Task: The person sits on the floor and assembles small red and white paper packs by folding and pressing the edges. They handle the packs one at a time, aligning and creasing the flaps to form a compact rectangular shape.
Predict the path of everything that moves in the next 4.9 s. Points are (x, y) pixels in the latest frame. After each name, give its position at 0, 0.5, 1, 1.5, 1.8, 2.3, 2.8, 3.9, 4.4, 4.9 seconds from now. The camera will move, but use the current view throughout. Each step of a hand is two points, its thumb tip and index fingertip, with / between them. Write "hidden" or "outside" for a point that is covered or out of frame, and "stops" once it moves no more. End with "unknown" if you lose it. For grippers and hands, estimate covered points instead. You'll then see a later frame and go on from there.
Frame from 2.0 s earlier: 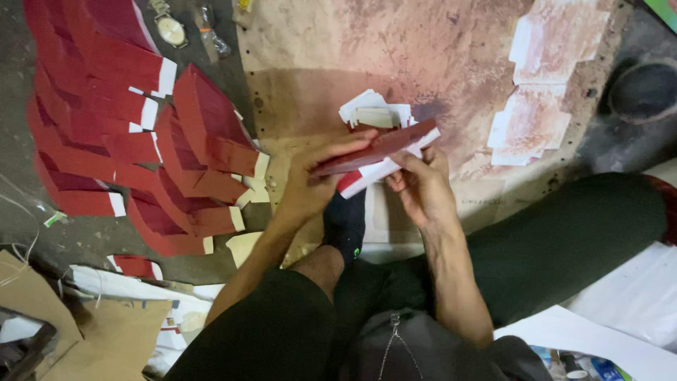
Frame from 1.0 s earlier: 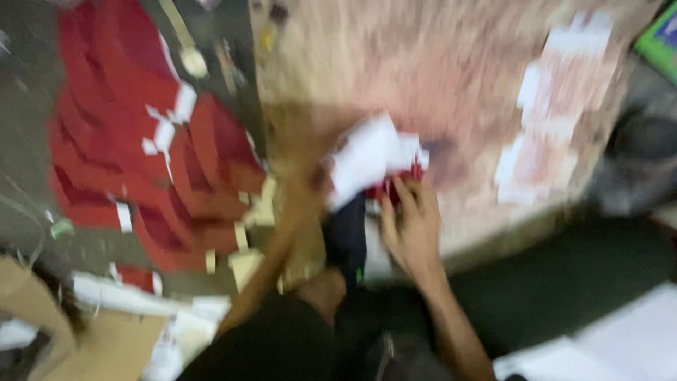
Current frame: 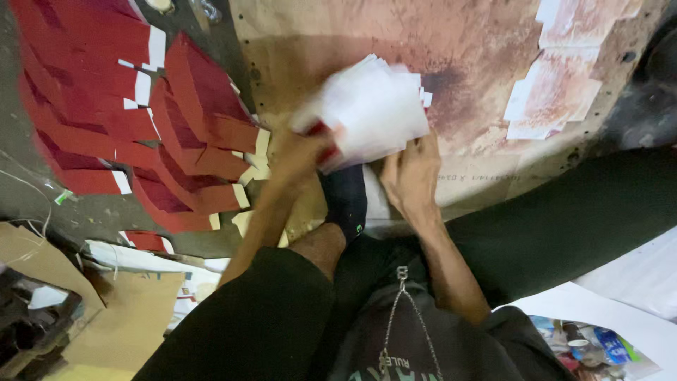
stack of red and white paper packs: (365, 114) (370, 117) (367, 124) (366, 113) (347, 99) (347, 86) (364, 106) (341, 89) (337, 76) (358, 109)
left hand: (343, 134)/(340, 118) (349, 142)/(338, 123) (348, 125)/(325, 95) (351, 109)/(336, 91) (331, 121)/(328, 114) (336, 120)/(336, 110) (342, 127)/(334, 112) (328, 107)/(321, 96) (327, 106)/(327, 94) (343, 121)/(331, 108)
right hand: (392, 158)/(401, 138) (391, 137)/(404, 125) (395, 128)/(399, 116) (387, 120)/(403, 93) (387, 153)/(398, 132) (384, 156)/(394, 135) (379, 148)/(397, 128) (379, 151)/(392, 128) (381, 154)/(389, 137) (376, 156)/(387, 132)

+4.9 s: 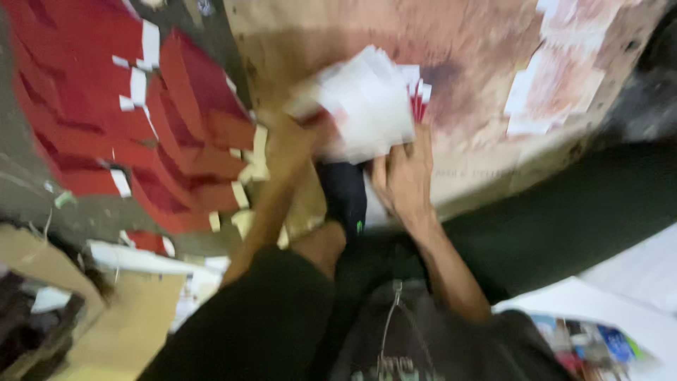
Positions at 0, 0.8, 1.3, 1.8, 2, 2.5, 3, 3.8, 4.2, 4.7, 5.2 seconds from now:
stack of red and white paper packs: (360, 108) (365, 111) (359, 101) (355, 104) (367, 114) (363, 116) (377, 112) (345, 102) (365, 124) (359, 116) (358, 117)
left hand: (345, 120)/(332, 107) (348, 94)/(333, 77) (355, 84)/(333, 64) (340, 93)/(320, 86) (359, 95)/(335, 70) (368, 109)/(349, 84) (363, 111)/(345, 108) (348, 100)/(336, 97) (358, 116)/(344, 113) (345, 111)/(335, 105) (354, 103)/(336, 99)
right hand: (378, 155)/(389, 132) (376, 132)/(392, 105) (372, 124)/(392, 89) (374, 136)/(394, 101) (375, 131)/(389, 101) (377, 139)/(389, 117) (417, 118)/(425, 112) (386, 139)/(391, 119) (385, 137)/(397, 124) (392, 135)/(397, 116) (375, 145)/(384, 122)

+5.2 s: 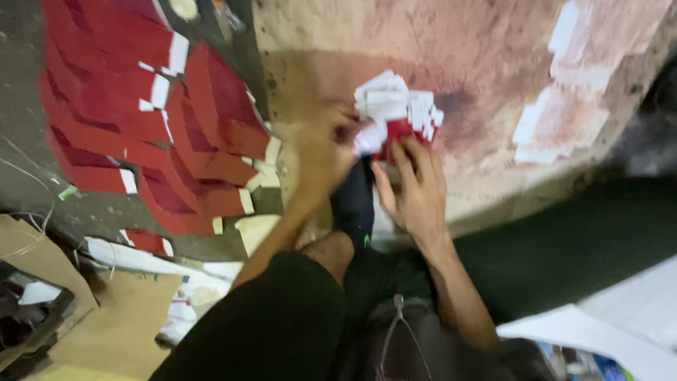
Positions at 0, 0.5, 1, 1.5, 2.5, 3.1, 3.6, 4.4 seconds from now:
stack of red and white paper packs: (366, 138) (382, 132) (391, 122) (387, 114) (367, 122) (404, 120) (420, 98) (405, 110)
stack of red and white paper packs: (400, 121) (386, 124) (387, 123) (387, 118) (378, 125) (433, 116) (451, 93) (419, 110)
left hand: (363, 124)/(345, 120) (378, 136)/(382, 111) (380, 148)/(365, 99) (388, 140)/(390, 65) (375, 143)/(379, 129) (424, 152)/(413, 52) (391, 153)/(407, 79) (380, 142)/(387, 100)
right hand: (380, 164)/(391, 144) (403, 151)/(396, 122) (433, 111)/(448, 88) (390, 153)/(410, 113) (413, 119)/(416, 102) (439, 138)/(469, 59) (366, 194)/(388, 119) (478, 90)/(499, 58)

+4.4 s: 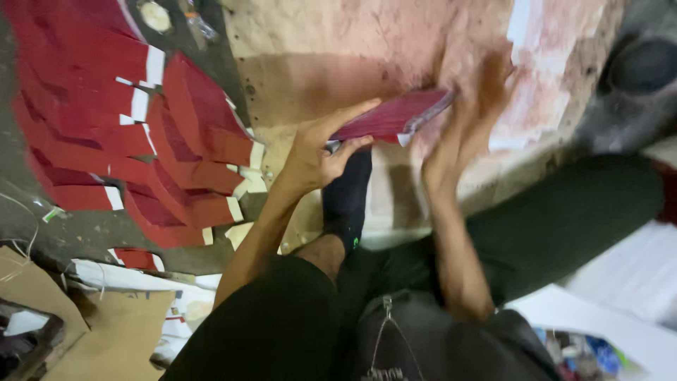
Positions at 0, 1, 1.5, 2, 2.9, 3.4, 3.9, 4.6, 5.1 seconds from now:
stack of red and white paper packs: (389, 119) (371, 128) (370, 142) (369, 141) (389, 137) (371, 156) (372, 152) (389, 82) (413, 72)
stack of red and white paper packs: (389, 119) (371, 128) (370, 142) (369, 141) (389, 137) (371, 156) (372, 152) (389, 82) (413, 72)
left hand: (368, 149)/(372, 110) (357, 135)/(360, 120) (355, 152)/(354, 138) (363, 148)/(360, 128) (370, 150)/(367, 129) (367, 152)/(374, 131) (374, 142)/(381, 125) (359, 108)/(370, 73) (390, 90)/(397, 54)
right hand: (453, 98)/(472, 68) (372, 162)/(367, 129) (370, 165)/(419, 129) (382, 148)/(385, 124) (383, 142)/(404, 106) (386, 152)/(396, 128) (397, 143)/(393, 116) (410, 95)/(435, 49) (457, 97)/(507, 58)

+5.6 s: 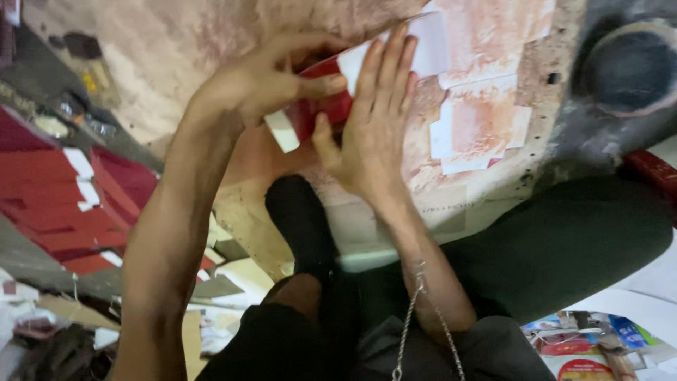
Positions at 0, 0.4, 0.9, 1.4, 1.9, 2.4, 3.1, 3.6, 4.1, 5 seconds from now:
stack of red and white paper packs: (349, 79) (341, 67) (347, 59) (342, 67) (345, 72) (358, 64) (345, 80) (340, 65) (332, 60) (354, 60)
stack of red and white paper packs: (349, 83) (343, 68) (350, 59) (343, 68) (346, 71) (361, 61) (348, 78) (343, 63) (335, 58) (356, 58)
dark round pressing weight: (633, 70) (633, 70) (633, 70) (633, 70) outside (668, 29) (379, 61) (412, 98) (376, 69) (383, 101)
left hand: (340, 86)/(348, 50) (312, 83)/(284, 40) (332, 100)/(340, 59) (328, 110)/(333, 69) (337, 113)/(332, 71) (328, 104)/(315, 35) (346, 93)/(298, 29) (330, 92)/(278, 24) (346, 98)/(295, 24) (338, 98)/(317, 29)
right hand: (327, 116)/(387, 46) (337, 97)/(392, 39) (384, 62)/outside outside outside outside (376, 88)/(406, 44) (377, 90)/(400, 33) (353, 68)/(378, 16) (363, 86)/(391, 47)

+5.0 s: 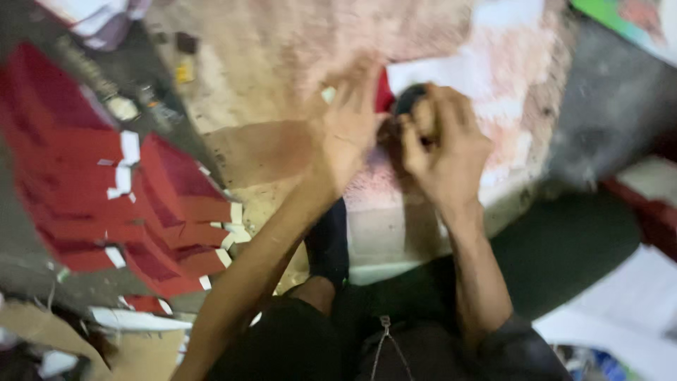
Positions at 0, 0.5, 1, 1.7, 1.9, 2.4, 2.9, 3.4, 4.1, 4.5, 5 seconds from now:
stack of red and white paper packs: (400, 80) (388, 77) (395, 89) (396, 62) (403, 80) (270, 53) stops
stack of red and white paper packs: (400, 80) (387, 77) (393, 89) (396, 64) (403, 85) (401, 80) (439, 77) (433, 86) (355, 156) (371, 161) (359, 157)
dark round pressing weight: (420, 114) (463, 109) (454, 53) (565, 70) (597, 56) stops
left hand: (377, 114)/(375, 53) (357, 119)/(400, 86) (381, 112)/(386, 56) (379, 95)/(373, 63) (375, 96)/(378, 72) (268, 48)/outside (408, 105)/(429, 47) (412, 99)/(430, 62) (352, 169)/(341, 147) (348, 178)/(355, 152) (332, 170)/(348, 145)
right hand: (413, 94)/(440, 65) (446, 98)/(462, 58) (454, 46)/(498, 11) (579, 46)/(581, 55) (644, 69)/(675, 54) (384, 120)/(461, 46) (423, 133)/(466, 80) (483, 130)/(496, 104) (371, 168)/(382, 175) (365, 172)/(373, 168) (398, 195)/(404, 177)

